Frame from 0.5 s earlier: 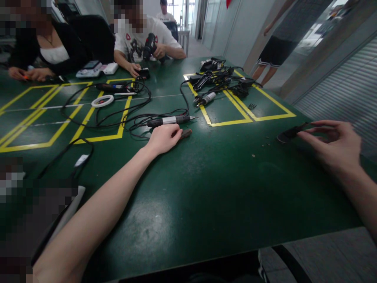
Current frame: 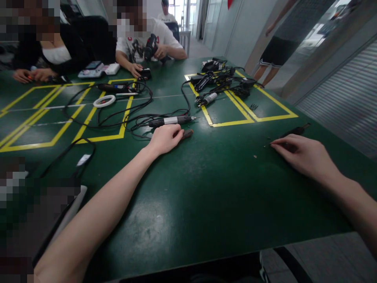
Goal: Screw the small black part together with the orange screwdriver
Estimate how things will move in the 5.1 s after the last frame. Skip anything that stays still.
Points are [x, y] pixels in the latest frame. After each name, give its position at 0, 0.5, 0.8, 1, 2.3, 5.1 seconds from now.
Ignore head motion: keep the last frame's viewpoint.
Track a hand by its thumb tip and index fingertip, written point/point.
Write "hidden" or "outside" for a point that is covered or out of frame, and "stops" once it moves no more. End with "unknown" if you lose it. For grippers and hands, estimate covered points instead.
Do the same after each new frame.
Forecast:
small black part: [293, 133] [293, 133] [293, 133] [293, 133] [293, 133] [286, 136]
right hand: [270, 145]/[269, 148] [282, 149]/[287, 147] [288, 150]/[289, 148] [291, 151]/[292, 150] [298, 142]/[297, 142] [280, 145]/[288, 135]

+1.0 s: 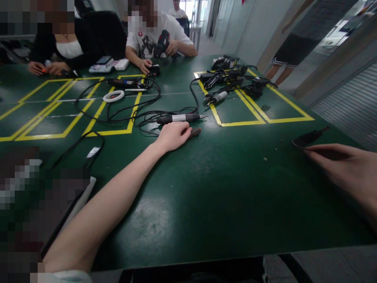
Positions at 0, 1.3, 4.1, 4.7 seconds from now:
right hand: [304, 155]/[305, 154] [313, 146]/[311, 146] [293, 148]/[302, 139] [284, 155]/[272, 152]

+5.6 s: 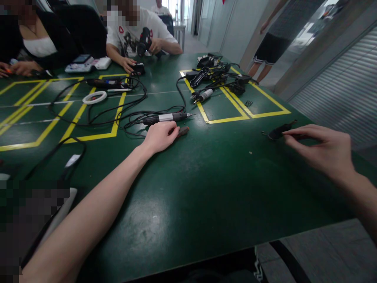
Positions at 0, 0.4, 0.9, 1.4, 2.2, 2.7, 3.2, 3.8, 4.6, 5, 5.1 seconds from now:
right hand: [284, 137]/[280, 137] [277, 132]/[278, 131] [274, 132]/[278, 135] [272, 133]/[279, 136] [273, 132]/[280, 139] [275, 130]/[273, 128] [268, 140]/[290, 122] [273, 142]/[288, 121] [277, 141]/[290, 120] [283, 139]/[290, 114] [295, 128]/[308, 109]

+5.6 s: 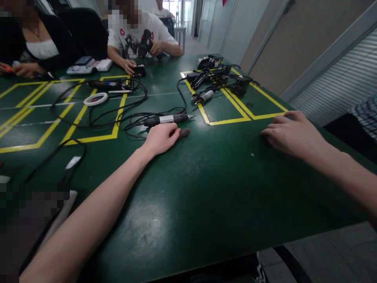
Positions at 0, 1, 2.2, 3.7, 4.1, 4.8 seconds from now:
orange and black screwdriver: [184, 134] [184, 134] [191, 140] [201, 150] stops
left hand: [179, 130]/[174, 139] [179, 131]/[173, 139] [186, 137]/[179, 146] [195, 147]/[188, 153] stops
right hand: [266, 133]/[265, 137] [295, 135]/[298, 136] [287, 138]/[285, 138] unknown

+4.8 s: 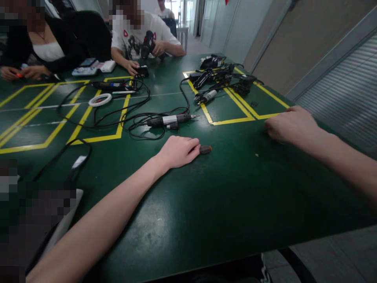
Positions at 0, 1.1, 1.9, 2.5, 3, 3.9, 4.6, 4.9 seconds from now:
orange and black screwdriver: [204, 150] [204, 150] [205, 150] [205, 150] [205, 150] [204, 151] [202, 150] [199, 127]
small black part: hidden [287, 137] [287, 137] [287, 137] [287, 137] [287, 137] [281, 138] [238, 152]
left hand: [198, 147]/[191, 153] [198, 147]/[192, 153] [199, 147]/[192, 154] [199, 147]/[192, 154] [199, 147]/[193, 153] [198, 147]/[191, 154] [202, 155]/[193, 153] [200, 134]/[186, 137]
right hand: [271, 128]/[276, 134] [299, 130]/[300, 134] [293, 141]/[289, 136] [295, 139]/[293, 138] unknown

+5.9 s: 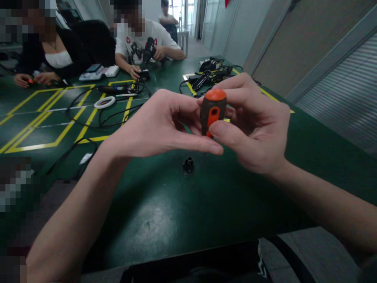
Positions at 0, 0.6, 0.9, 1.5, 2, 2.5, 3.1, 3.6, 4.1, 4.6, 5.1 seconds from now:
orange and black screwdriver: [212, 118] [216, 124] [202, 134] [197, 134] [198, 131] [197, 128] [207, 129] [204, 126] [209, 129] [214, 130] [216, 132]
left hand: [220, 153]/[212, 142] [195, 177]/[197, 172] [200, 173]/[196, 168] [205, 177]/[202, 172] [208, 184]/[202, 176] [204, 188]/[203, 176] [197, 183]/[195, 169] [196, 174]/[196, 165] [196, 175]/[198, 166] [196, 176]/[200, 164] [193, 180]/[194, 164]
right hand: [205, 121]/[202, 112] [209, 125]/[197, 109] [196, 132]/[182, 120] [192, 138]/[178, 126] [192, 133]/[180, 123] [194, 126]/[180, 120] [203, 133]/[192, 114] [199, 131]/[190, 112] [198, 144]/[195, 115] [212, 125]/[193, 116] [213, 121]/[202, 121]

